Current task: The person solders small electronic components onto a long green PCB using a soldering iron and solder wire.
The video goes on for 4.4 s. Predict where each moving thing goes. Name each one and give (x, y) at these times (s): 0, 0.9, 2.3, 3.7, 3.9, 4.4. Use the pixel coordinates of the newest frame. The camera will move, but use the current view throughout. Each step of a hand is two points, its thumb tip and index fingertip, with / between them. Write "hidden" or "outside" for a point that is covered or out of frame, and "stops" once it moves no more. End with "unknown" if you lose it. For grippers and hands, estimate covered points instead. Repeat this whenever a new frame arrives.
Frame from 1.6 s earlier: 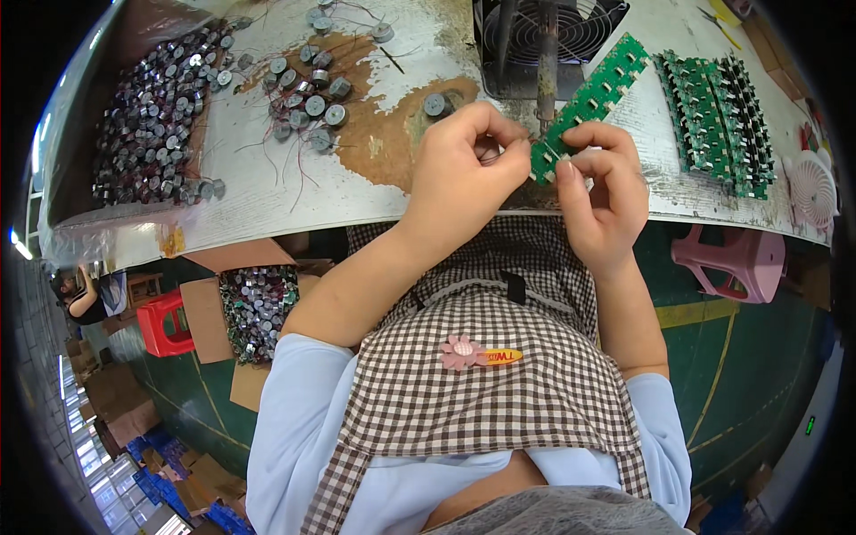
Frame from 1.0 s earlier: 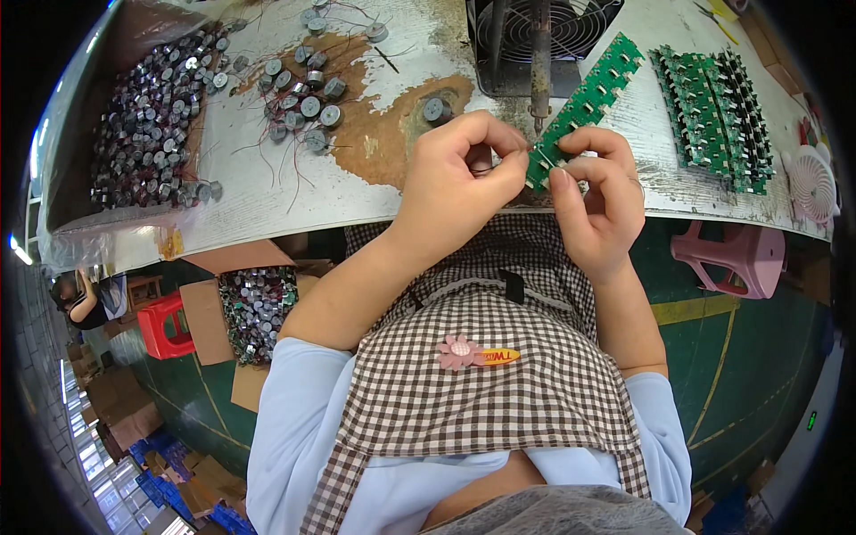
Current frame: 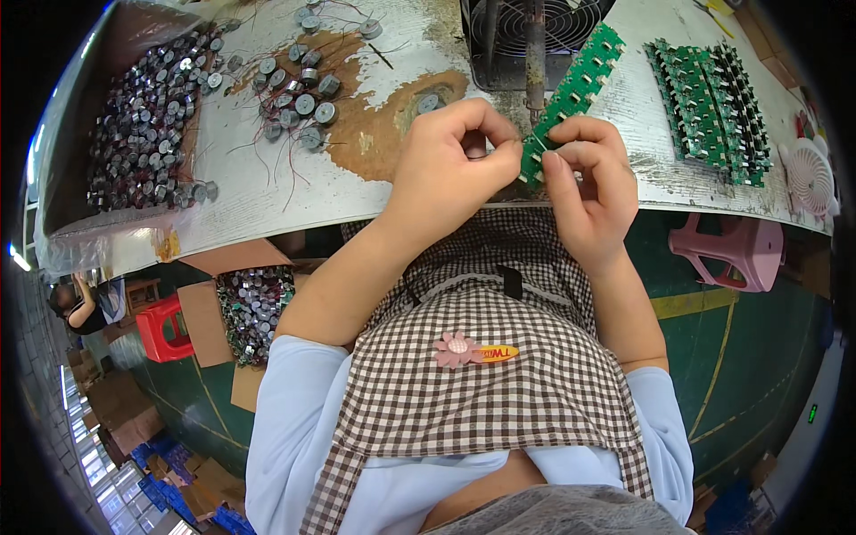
long green PCB strip: (571, 102) (569, 131) (555, 118) (554, 110) (557, 103) (562, 127)
round silver component with wires: (475, 150) (407, 119) stops
left hand: (513, 149)/(506, 150) (371, 26)/(357, 14) (516, 147)/(509, 144) (518, 143)/(513, 136) (519, 141)/(513, 133) (521, 158)/(514, 153)
right hand: (547, 155)/(557, 154) (587, 148)/(583, 153) (551, 161)/(561, 161) (545, 146)/(557, 144) (546, 146)/(557, 142) (557, 155)/(569, 153)

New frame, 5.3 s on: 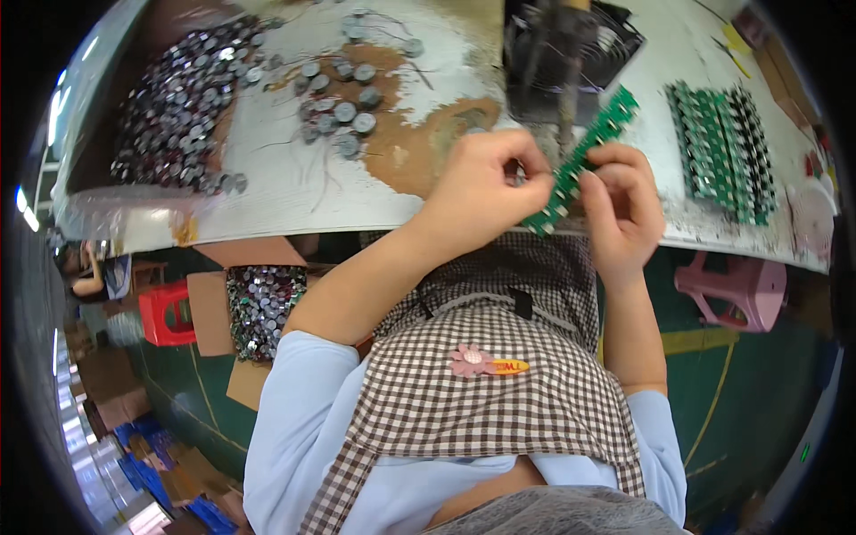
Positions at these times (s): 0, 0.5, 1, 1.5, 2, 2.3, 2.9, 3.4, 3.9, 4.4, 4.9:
long green PCB strip: (582, 159) (569, 163) (575, 161) (573, 163) (570, 166) (573, 164) (575, 169) (575, 159) (573, 181) (555, 190) (553, 186)
thin solder wire: hidden hidden (580, 170) (574, 182) (565, 190) (564, 181) (572, 195) (569, 169) hidden hidden hidden
round silver component with wires: (413, 47) (413, 47) (430, 100) (452, 181) hidden hidden hidden hidden hidden (457, 134) (457, 134)
round silver component with wires: (369, 96) (369, 96) (369, 96) (369, 96) (369, 96) (369, 96) (369, 96) (369, 96) (369, 96) (389, 129) (410, 166)
left hand: (548, 185)/(540, 177) (403, 35)/(384, 33) (430, 50)/(410, 49) (461, 143)/(465, 146) (533, 177)/(525, 176) (541, 172)/(533, 175) (546, 180)/(539, 180) (549, 172)/(542, 172) (548, 187)/(543, 183) (389, 77)/(374, 66) (439, 115)/(440, 120)
right hand: (587, 177)/(596, 181) (593, 187)/(600, 191) (580, 180)/(584, 181) (579, 190)/(585, 189) (569, 196)/(579, 194) (572, 189)/(581, 189) (575, 197)/(584, 194) (573, 178)/(584, 177) (592, 183)/(598, 184) (589, 179)/(590, 184) (575, 176)/(582, 182)

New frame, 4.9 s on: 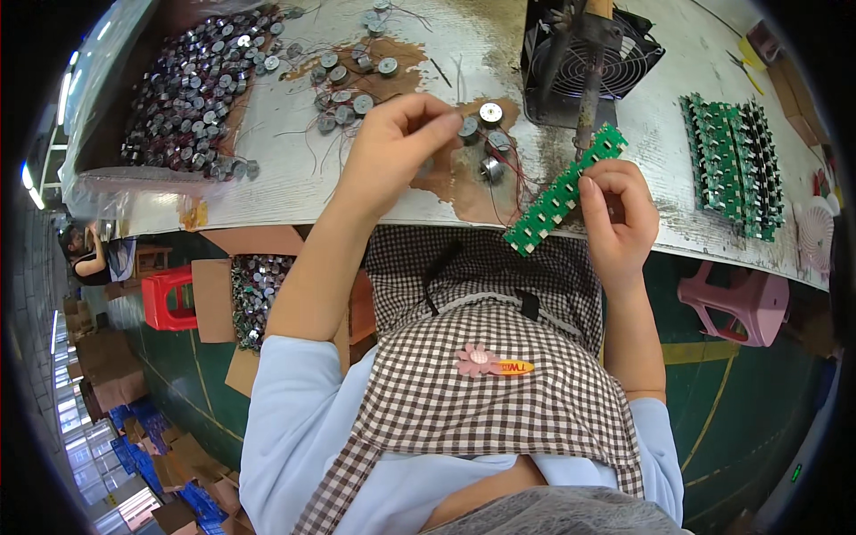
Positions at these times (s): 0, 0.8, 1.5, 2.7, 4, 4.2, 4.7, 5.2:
long green PCB strip: (564, 190) (573, 183) (576, 188) (561, 209) (562, 205) (566, 203) (566, 201) (573, 190)
thin solder wire: hidden (578, 184) (584, 188) hidden (580, 190) (582, 187) (582, 184) (585, 167)
round silver component with wires: (423, 163) hidden hidden (460, 161) stops
left hand: (454, 114)/(455, 119) (551, 182)/(543, 182) (555, 182)/(549, 182) (399, 92)/(400, 82) (550, 176)/(547, 170) (558, 174)/(556, 170) (562, 178)/(553, 180) (565, 163)/(557, 164)
right hand: (586, 181)/(592, 187) (585, 191)/(594, 192) (586, 192)/(595, 193) (610, 177)/(606, 181) (587, 195)/(595, 196) (588, 193)/(597, 194) (588, 190)/(598, 191) (587, 178)/(598, 180)

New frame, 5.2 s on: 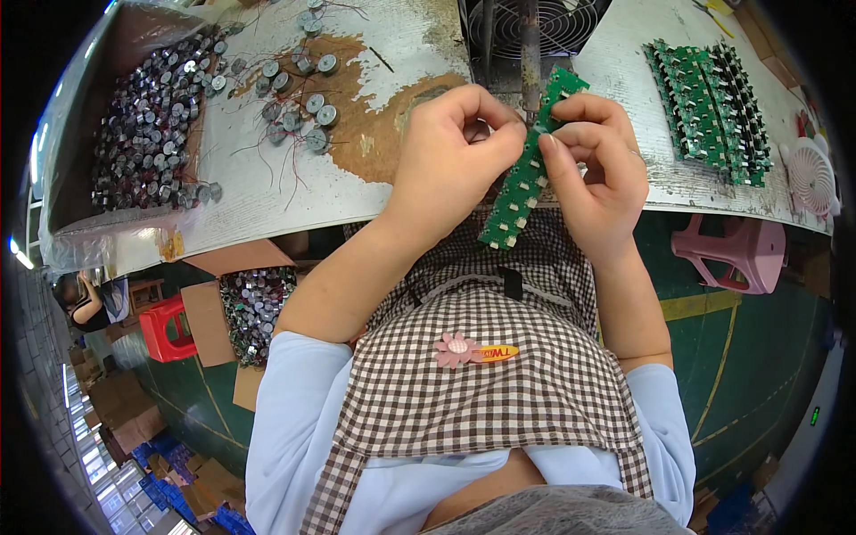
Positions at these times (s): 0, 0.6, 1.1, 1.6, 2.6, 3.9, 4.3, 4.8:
long green PCB strip: (532, 158) (527, 172) (533, 174) (530, 158) (543, 176) (512, 190) stops
thin solder wire: (542, 131) (540, 143) (546, 144) (538, 132) hidden (535, 151) (537, 154) (538, 147)
left hand: (519, 130)/(511, 133) (520, 145)/(513, 141) (519, 156)/(510, 146) (516, 138)/(514, 147) (345, 26)/(314, 6) (485, 154)/(483, 143) (487, 151)/(484, 141) (512, 150)/(509, 157)
right hand: (547, 142)/(559, 143) (546, 150)/(556, 149) (551, 152)/(560, 149) (543, 146)/(552, 140) (582, 130)/(586, 135) (542, 157)/(551, 156) (545, 162)/(552, 162) (545, 156)/(553, 153)

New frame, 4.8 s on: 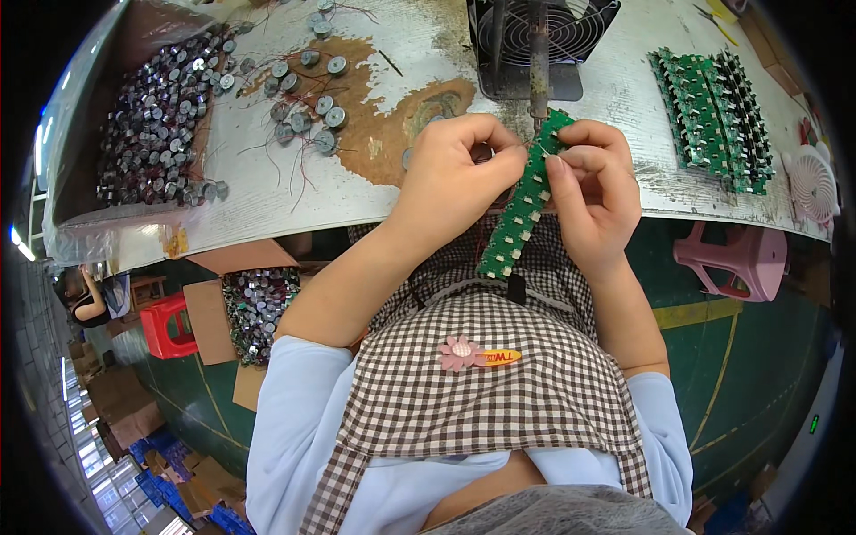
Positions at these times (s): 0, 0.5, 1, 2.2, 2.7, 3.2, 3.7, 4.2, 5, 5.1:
long green PCB strip: (524, 195) (524, 198) (524, 202) (520, 203) (523, 205) (526, 203) (520, 208) (512, 211) stops
round silver component with wires: (481, 155) (485, 161) (485, 158) (436, 182) stops
round silver component with wires: hidden hidden hidden hidden hidden hidden (294, 74) (362, 96) (486, 154) (486, 154)
round silver component with wires: (322, 28) (322, 28) (322, 28) hidden (379, 75) (391, 81) stops
left hand: (520, 155)/(516, 162) (518, 161)/(516, 161) (522, 159)/(516, 163) (347, 5)/(344, 2) (347, 33)/(347, 33) (358, 87)/(344, 77) (316, 52)/(316, 53) (458, 143)/(457, 144) (520, 156)/(516, 157) (520, 156)/(516, 156)
right hand: (552, 161)/(560, 159) (546, 162)/(558, 161) (547, 158)/(557, 154) (579, 151)/(580, 157) (560, 152)/(567, 158) (561, 150)/(569, 156) (569, 156)/(577, 162) (546, 167)/(556, 167) (556, 163)/(564, 161) (557, 162)/(565, 160)

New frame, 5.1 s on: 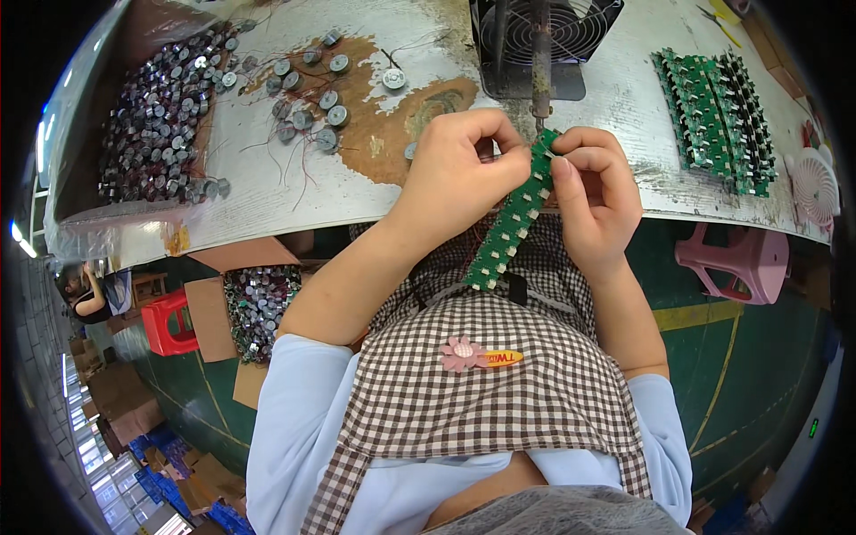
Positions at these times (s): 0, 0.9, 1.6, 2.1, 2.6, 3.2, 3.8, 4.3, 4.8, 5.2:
long green PCB strip: (514, 211) (513, 209) (506, 218) (505, 220) (505, 220) (509, 227) (411, 213) (387, 199) (377, 201) (383, 183)
round silver component with wires: (486, 154) hidden (485, 154) hidden hidden (406, 155) hidden hidden hidden hidden
left hand: (520, 156)/(516, 156) (523, 153)/(520, 150) (522, 150)/(513, 152) (522, 149)/(513, 153) (523, 150)/(512, 155) (449, 271)/(479, 262) (359, 157)/(377, 157) (340, 164)/(362, 173) (344, 153)/(368, 150) (342, 154)/(363, 165)
right hand: (557, 162)/(565, 159) (557, 155)/(565, 155) (551, 166)/(560, 166) (549, 162)/(559, 165) (549, 165)/(558, 168) (550, 160)/(565, 158) (411, 191)/(421, 185) (389, 159)/(399, 155) (362, 189)/(380, 190) (392, 174)/(399, 165)

